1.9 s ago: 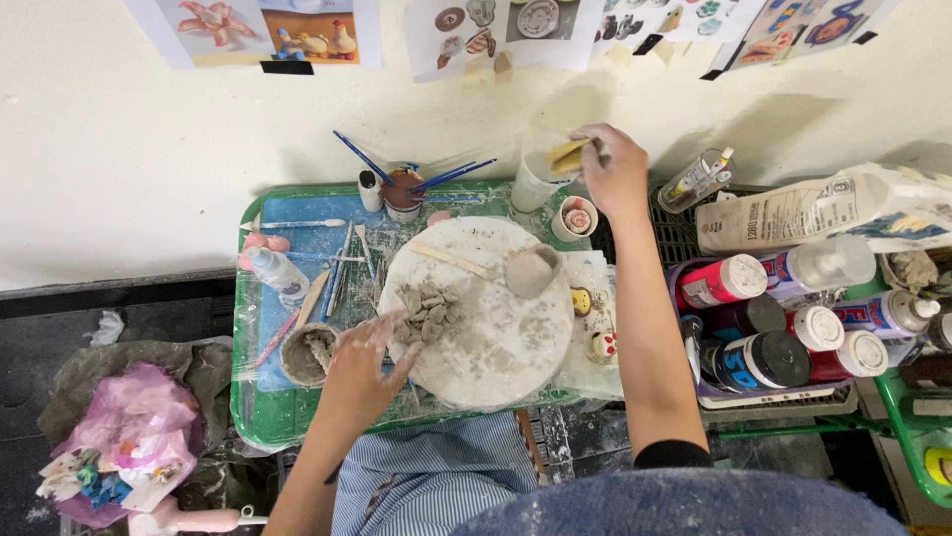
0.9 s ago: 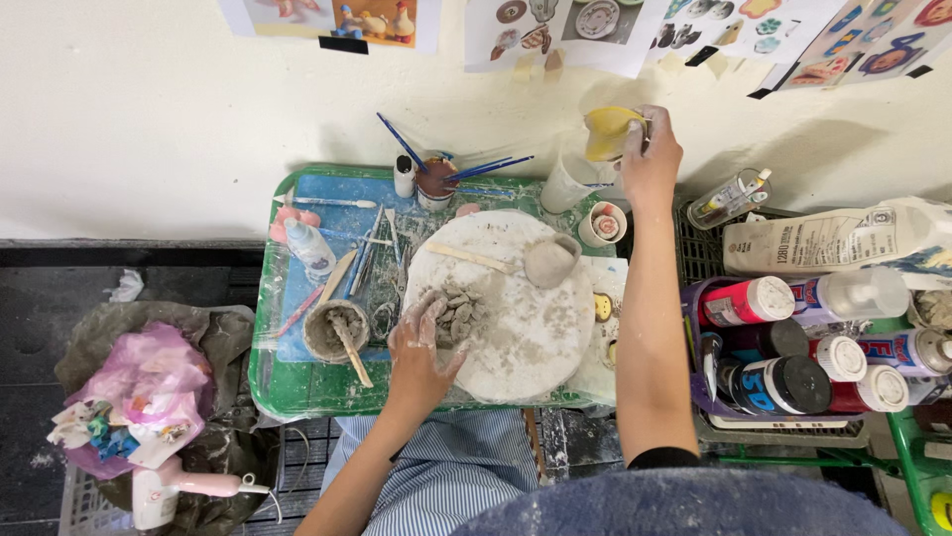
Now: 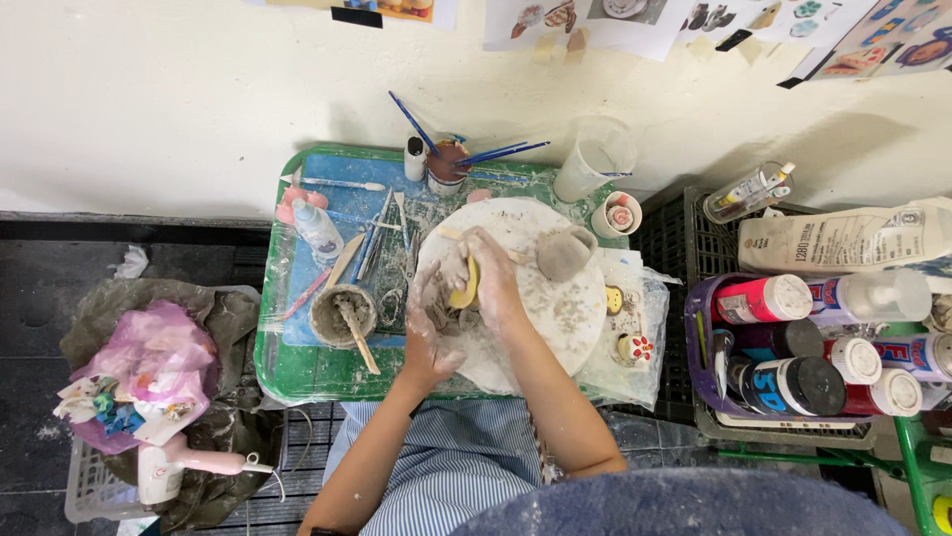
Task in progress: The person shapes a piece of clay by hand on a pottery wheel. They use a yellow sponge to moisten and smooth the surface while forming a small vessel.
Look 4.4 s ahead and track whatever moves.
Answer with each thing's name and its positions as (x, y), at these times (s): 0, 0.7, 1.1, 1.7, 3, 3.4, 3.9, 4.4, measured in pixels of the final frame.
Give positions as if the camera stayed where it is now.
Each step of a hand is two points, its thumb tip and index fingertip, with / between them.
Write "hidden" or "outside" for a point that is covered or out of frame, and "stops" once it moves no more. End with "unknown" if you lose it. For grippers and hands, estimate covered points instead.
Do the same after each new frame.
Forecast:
yellow sponge: (466, 284) (475, 296) (484, 293) (463, 315) (514, 277) (525, 280) (518, 289) (528, 292)
lump of gray clay scraps: (451, 305) (455, 310) (461, 307) (451, 309) (472, 299) (471, 299) (477, 306) (484, 309)
left hand: (479, 341)/(426, 271) (438, 319)/(438, 270) (440, 334)/(437, 270) (438, 333)/(437, 279) (486, 322)/(481, 286) (485, 313)/(468, 271) (489, 327)/(489, 294) (500, 330)/(492, 288)
right hand: (472, 241)/(465, 258) (483, 233)/(471, 258) (490, 231)/(481, 253) (459, 254)/(448, 278) (539, 240)/(521, 255) (555, 245)/(533, 259) (542, 255)/(522, 268) (552, 256)/(533, 273)

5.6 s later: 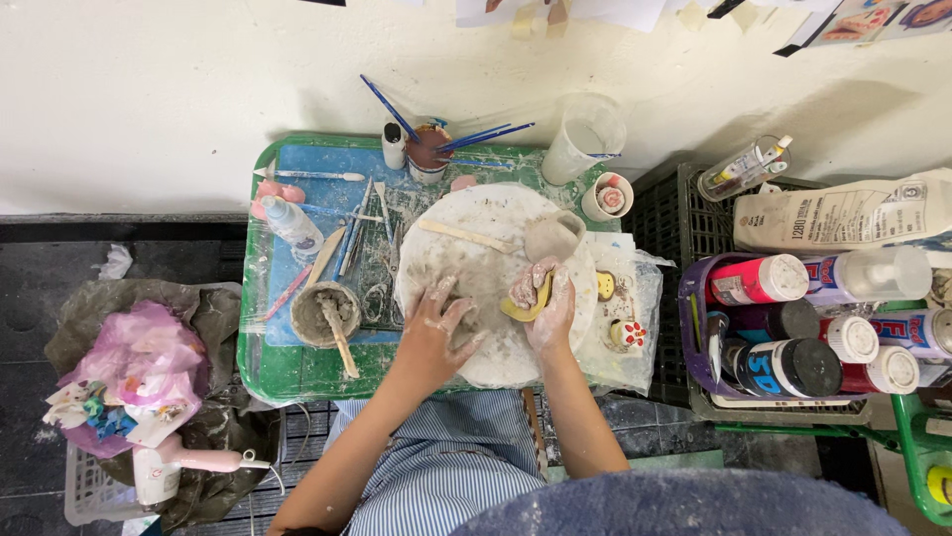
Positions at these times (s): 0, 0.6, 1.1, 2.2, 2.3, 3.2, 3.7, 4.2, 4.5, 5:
yellow sponge: (528, 302) (530, 312) (553, 312) (572, 288) (571, 285) (512, 312) (577, 269) (576, 270) (551, 302) (503, 312)
lump of gray clay scraps: (460, 316) (467, 301) (452, 301) (495, 223) stops
left hand: (482, 335)/(471, 304) (485, 316)/(481, 294) (468, 320)/(464, 276) (518, 340)/(520, 303) (524, 351)/(517, 305) (490, 361)/(472, 301) (507, 376)/(508, 311) (513, 372)/(509, 315) (522, 388)/(520, 327) (468, 342)/(475, 281)
right hand: (567, 268)/(542, 282) (573, 275)/(550, 288) (581, 305)/(572, 283) (571, 293)/(565, 264) (567, 291)/(562, 270) (525, 317)/(507, 310) (599, 252)/(584, 242) (567, 280)/(570, 241) (556, 315)/(533, 297) (510, 314)/(495, 309)

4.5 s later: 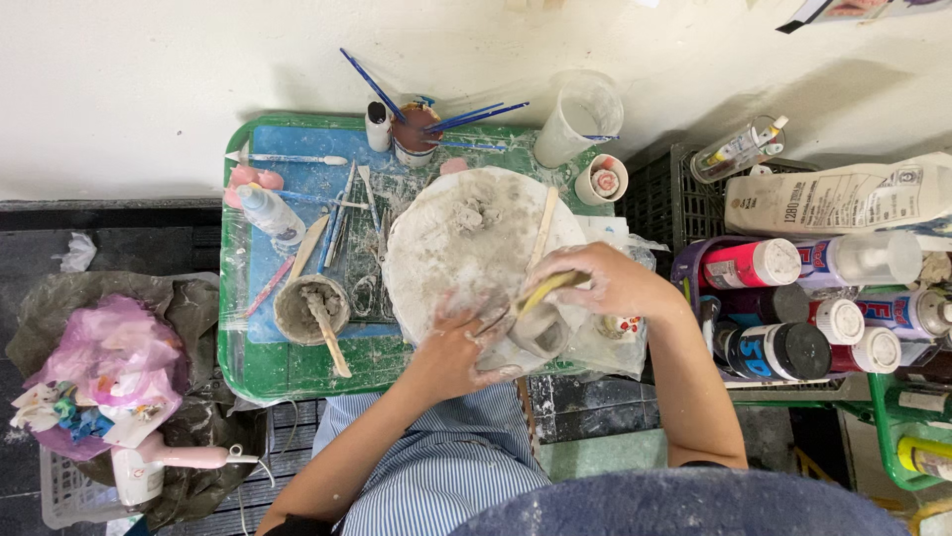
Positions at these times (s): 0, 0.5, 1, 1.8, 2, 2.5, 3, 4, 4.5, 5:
yellow sponge: (546, 289) (495, 299) (488, 299) (534, 306) (535, 298) (571, 329) (556, 324) (550, 343) (564, 323) (513, 325)
small gray clay vessel: (538, 329) (538, 329) (538, 329) (538, 329) (538, 329) (533, 330) (530, 335) (517, 334) (517, 334) (477, 326)
left hand: (516, 376)/(512, 314) (460, 332)/(466, 268) (462, 334)/(461, 268) (474, 336)/(467, 271) (472, 332)/(470, 273) (512, 365)/(516, 295) (507, 365)/(513, 303) (490, 335)/(504, 309) (486, 331)/(506, 299) (482, 366)/(474, 298)
right hand: (551, 302)/(527, 284) (502, 301)/(487, 296) (492, 305)/(477, 294) (536, 315)/(527, 294) (528, 307)/(522, 290) (568, 326)/(568, 309) (563, 333)/(562, 319) (540, 355)/(544, 338) (552, 331)/(564, 310) (511, 310)/(525, 304)

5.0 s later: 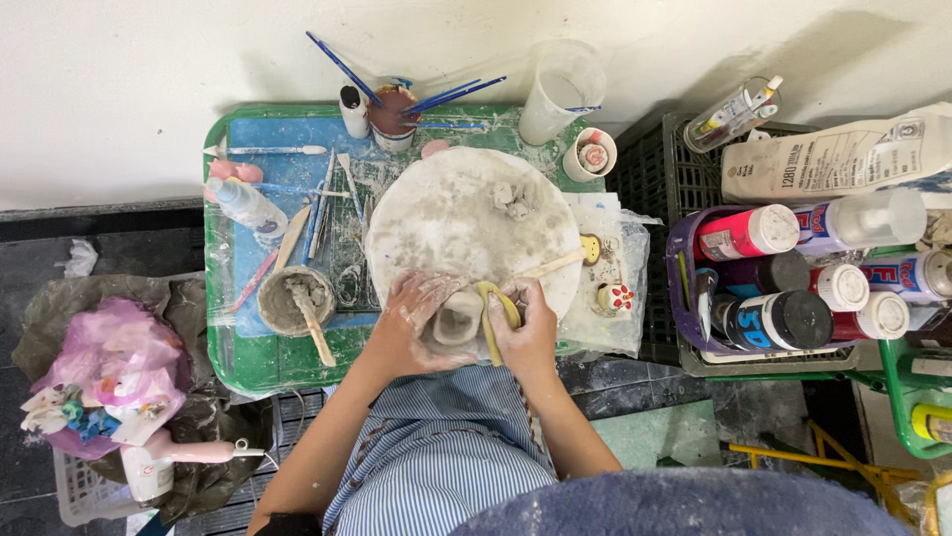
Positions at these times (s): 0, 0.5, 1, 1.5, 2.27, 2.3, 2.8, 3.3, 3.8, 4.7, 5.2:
yellow sponge: (497, 314) (499, 307) (455, 324) (455, 327) (489, 315) (486, 325) (512, 332) (537, 350) (534, 351) (549, 344) (522, 361)
small gray clay vessel: (458, 317) (441, 310) (426, 298) (426, 302) (432, 310) (434, 308) (457, 319) (492, 320) (504, 316) stops
left hand: (466, 358)/(454, 289) (459, 338)/(443, 274) (436, 337)/(423, 272) (432, 341)/(421, 269) (438, 343)/(423, 275) (437, 346)/(423, 275) (458, 361)/(445, 282) (490, 357)/(479, 286) (504, 351)/(481, 281) (505, 354)/(493, 281) (504, 355)/(493, 282)
right hand: (493, 300)/(508, 292) (497, 309)/(500, 289) (478, 323)/(473, 317) (468, 331)/(469, 317) (498, 322)/(499, 311) (497, 329)/(497, 320) (503, 333)/(520, 316) (531, 345)/(537, 338) (529, 346)/(535, 337) (550, 335)/(554, 325) (536, 346)/(543, 342)

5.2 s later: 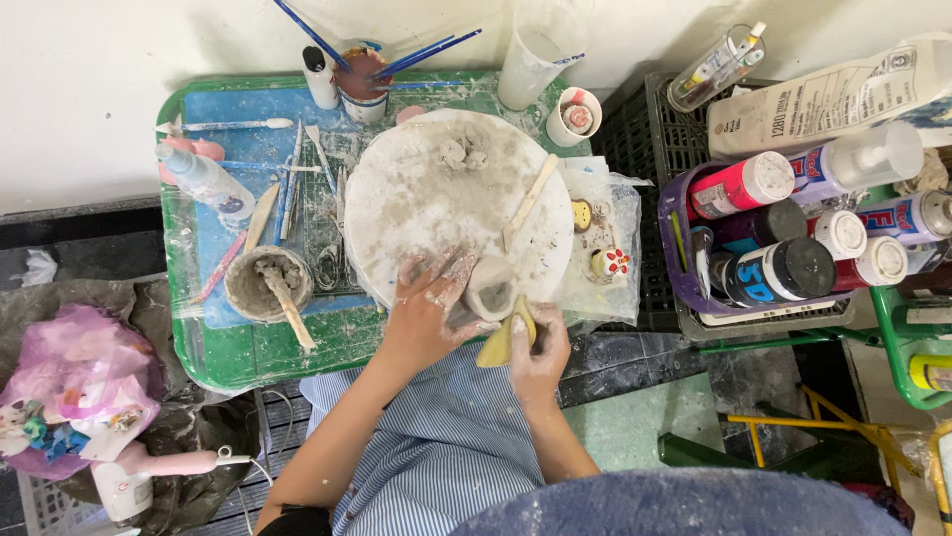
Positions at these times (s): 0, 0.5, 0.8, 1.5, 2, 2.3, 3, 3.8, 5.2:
yellow sponge: (506, 337) (570, 307) (562, 295) (567, 269) (506, 345) (487, 339) (514, 335) (511, 342) (571, 279)
small gray clay vessel: (491, 289) (495, 288) (502, 290) (502, 297) (482, 302) (478, 295) (473, 278) (476, 274) (533, 233)
lump of gray clay scraps: (461, 153) (461, 153) (461, 153) (461, 153) (461, 153) (461, 153) (461, 153) (461, 153) (404, 234)
left hand: (487, 331)/(470, 256) (493, 331)/(472, 256) (489, 328)/(469, 262) (489, 334)/(466, 261) (460, 376)/(464, 263) (465, 368)/(458, 263) (450, 342)/(459, 271) (434, 342)/(441, 298) (409, 227)/(394, 211)
right hand: (520, 320)/(526, 315) (564, 312)/(568, 292) (552, 296)/(562, 276) (561, 273)/(565, 249) (513, 357)/(509, 341) (494, 341)/(497, 339) (514, 330)/(523, 335) (503, 344)/(519, 332) (569, 271)/(580, 260)

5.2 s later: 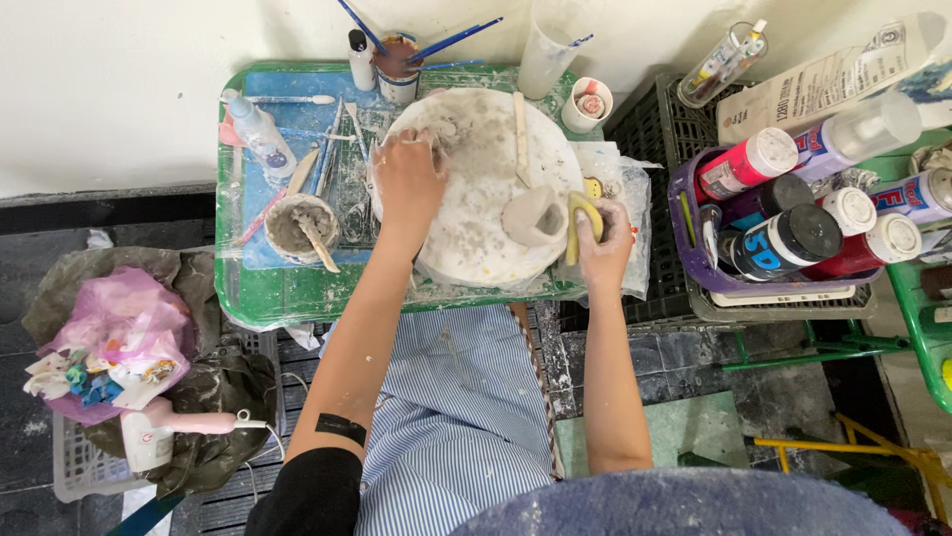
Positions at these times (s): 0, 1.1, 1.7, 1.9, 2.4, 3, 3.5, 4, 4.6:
yellow sponge: (583, 220) (545, 244) (531, 225) (548, 213) (571, 172) hidden hidden (561, 171) hidden
left hand: (440, 157)/(428, 142) (479, 217)/(472, 183) (483, 213)/(473, 178) (483, 210)/(473, 177) (493, 206)/(486, 170) (494, 198)/(486, 159) (494, 199)/(485, 163) stops
right hand: (581, 213)/(592, 203) (547, 257)/(547, 235) (540, 236)/(535, 224) (559, 227)/(553, 217) (588, 182)/(579, 163) (560, 186)/(536, 163) (582, 190)/(564, 168) (577, 197)/(576, 185) (548, 211)/(532, 195)

